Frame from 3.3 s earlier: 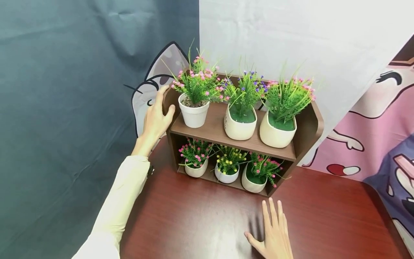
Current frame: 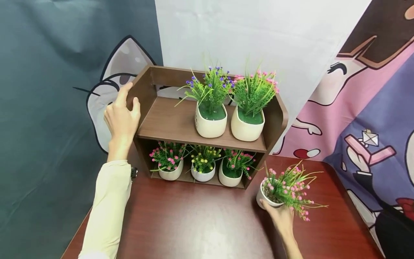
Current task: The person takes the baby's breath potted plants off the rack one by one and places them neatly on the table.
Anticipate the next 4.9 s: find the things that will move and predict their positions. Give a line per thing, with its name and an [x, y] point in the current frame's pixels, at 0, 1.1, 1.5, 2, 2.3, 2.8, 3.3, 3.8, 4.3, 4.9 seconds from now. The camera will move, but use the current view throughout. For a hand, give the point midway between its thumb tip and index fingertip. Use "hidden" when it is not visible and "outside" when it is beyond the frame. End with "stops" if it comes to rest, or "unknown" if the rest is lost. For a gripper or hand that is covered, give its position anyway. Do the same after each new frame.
purple flowers in cream pot: [212, 108] [212, 108] [212, 108] [212, 108] [210, 108] [216, 146] [283, 217] [300, 192] [286, 174] [284, 175]

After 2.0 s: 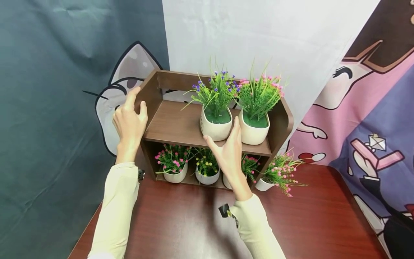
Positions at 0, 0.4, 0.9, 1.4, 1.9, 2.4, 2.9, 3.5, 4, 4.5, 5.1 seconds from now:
purple flowers in cream pot: [217, 112] [215, 111] [222, 149] [289, 221] [306, 195] [292, 177] stops
tall pink flowers in cream pot: [255, 115] [255, 115] [255, 115] [255, 115] [255, 115] [255, 115] [255, 115] [255, 115] [255, 115] [255, 114] [252, 125]
right hand: [221, 125] [216, 122] [225, 162] [295, 238] [304, 206] [289, 187] [307, 192] [293, 183] [261, 145] [256, 122] [252, 136]

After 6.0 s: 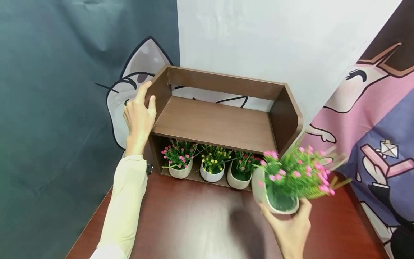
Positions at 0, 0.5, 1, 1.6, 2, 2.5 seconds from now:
tall pink flowers in cream pot: [285, 189] [346, 226] [341, 202] [320, 185] stops
right hand: [279, 199] [337, 237] [336, 211] [319, 194] [318, 192] [326, 197]

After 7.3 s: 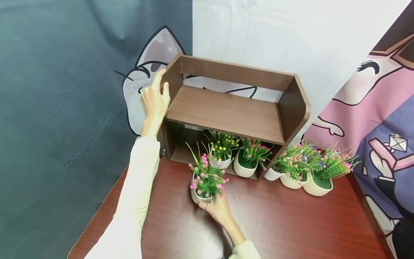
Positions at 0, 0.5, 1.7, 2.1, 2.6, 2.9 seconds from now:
short pink flowers in printed cream pot: [206, 183] [249, 203] [281, 192] stops
right hand: [203, 191] [243, 209] [276, 202] [284, 207] [274, 236] unknown

